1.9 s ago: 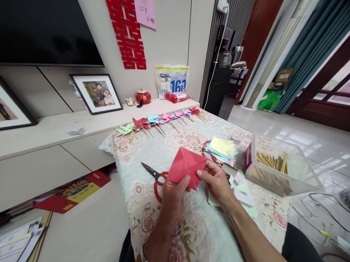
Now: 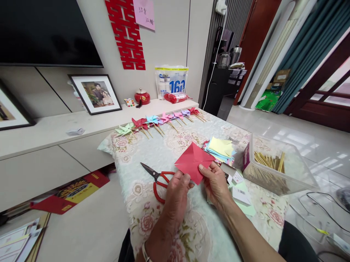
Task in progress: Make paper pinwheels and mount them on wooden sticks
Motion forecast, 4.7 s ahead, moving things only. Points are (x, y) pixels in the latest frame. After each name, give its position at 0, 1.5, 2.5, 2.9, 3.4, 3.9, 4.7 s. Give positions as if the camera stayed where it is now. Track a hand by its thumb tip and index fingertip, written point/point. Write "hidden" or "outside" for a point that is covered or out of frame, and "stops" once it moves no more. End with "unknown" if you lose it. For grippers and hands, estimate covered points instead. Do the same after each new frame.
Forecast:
red paper pinwheel sheet: (194, 162) (177, 171) (181, 173) (182, 173) stops
left hand: (188, 172)/(190, 166) (182, 171)/(179, 172) (185, 174)/(184, 176) (185, 175)/(185, 177) (187, 176)/(188, 178) (187, 176)/(186, 183) (188, 176)/(189, 176)
right hand: (198, 165)/(201, 160) (189, 182)/(185, 184) (189, 179)/(189, 184) (190, 179)/(191, 185) stops

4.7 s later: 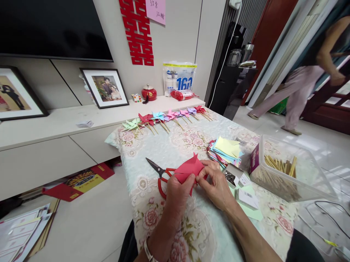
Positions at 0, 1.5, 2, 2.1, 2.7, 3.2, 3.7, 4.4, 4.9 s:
red paper pinwheel sheet: (190, 170) (199, 183) (199, 184) (200, 183) (202, 172) (200, 173) (202, 172) (185, 166) (185, 168)
right hand: (197, 176)/(198, 183) (197, 182)/(198, 156) (200, 183)/(197, 158) (201, 182)/(198, 158) (205, 172)/(207, 154) (203, 173)/(204, 155) (203, 171)/(204, 155) (205, 174)/(201, 164) (195, 181)/(193, 183)

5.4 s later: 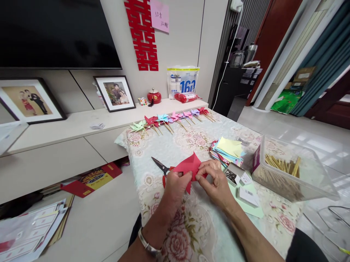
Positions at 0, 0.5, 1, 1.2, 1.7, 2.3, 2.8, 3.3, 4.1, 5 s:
red paper pinwheel sheet: (189, 168) (189, 171) (190, 172) (189, 171) (189, 172) (193, 177) (196, 180) (199, 178) (202, 169) (186, 162)
left hand: (194, 173)/(194, 175) (195, 174)/(193, 176) (195, 175)/(192, 178) (196, 174)/(192, 178) (196, 175)/(193, 178) (196, 179)/(196, 179) (193, 182)/(195, 183) unknown
right hand: (198, 175)/(198, 180) (200, 176)/(198, 181) (201, 177)/(200, 181) (201, 177)/(199, 181) (201, 177)/(200, 181) (203, 168)/(199, 158) (196, 182)/(196, 159) (199, 180)/(199, 156) (202, 169)/(207, 153) (204, 172)/(198, 170)

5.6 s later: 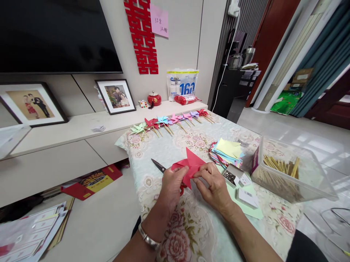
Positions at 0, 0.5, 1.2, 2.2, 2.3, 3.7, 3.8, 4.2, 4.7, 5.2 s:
red paper pinwheel sheet: (189, 166) (191, 170) (192, 172) (193, 178) (193, 180) (188, 173) (188, 173) stops
left hand: (192, 167)/(186, 174) (193, 172)/(191, 174) (195, 174)/(193, 175) (192, 177)/(191, 177) (193, 179)/(193, 178) (191, 176)/(189, 178) (191, 176)/(189, 178) (192, 175)/(191, 177) stops
right hand: (197, 177)/(193, 179) (198, 176)/(198, 182) (199, 176)/(199, 182) (203, 169)/(204, 155) (198, 173)/(198, 158) (199, 179)/(197, 182) (198, 179)/(196, 182) (197, 176)/(195, 183) (198, 179)/(196, 182) (199, 180)/(197, 183)

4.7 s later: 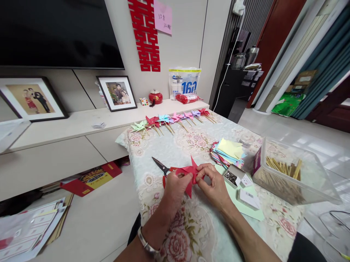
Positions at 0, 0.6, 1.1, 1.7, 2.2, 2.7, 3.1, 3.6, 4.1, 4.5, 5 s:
red paper pinwheel sheet: (191, 173) (191, 174) (191, 175) (194, 180) (196, 182) (197, 181) (201, 173) (201, 172) (193, 161) (191, 160) (194, 162)
left hand: (194, 175)/(192, 177) (194, 175)/(193, 178) (193, 176)/(193, 177) (193, 180)/(193, 180) (190, 183)/(190, 182) (194, 182)/(192, 179) (200, 176)/(198, 171) (200, 174)/(197, 173) (193, 159)/(191, 161) (192, 159)/(190, 161) (195, 162)/(194, 165)
right hand: (199, 179)/(198, 182) (200, 179)/(198, 183) (199, 180)/(197, 183) (199, 176)/(198, 159) (196, 183)/(197, 160) (198, 183)/(197, 159) (203, 173)/(207, 154) (200, 172)/(204, 156) (214, 163)/(214, 153) (209, 169)/(200, 167) (204, 171)/(200, 172)

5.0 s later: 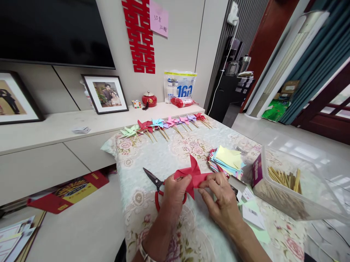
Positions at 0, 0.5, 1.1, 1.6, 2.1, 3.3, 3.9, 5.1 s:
red paper pinwheel sheet: (192, 176) (197, 179) (197, 181) stops
left hand: (193, 176)/(191, 178) (196, 180)/(195, 182) (197, 182)/(196, 184) (200, 182)/(197, 183) (199, 182)/(198, 183) (201, 183)/(200, 183) (202, 183)/(201, 183) (199, 182)/(199, 183)
right hand: (204, 187)/(200, 189) (204, 184)/(203, 190) stops

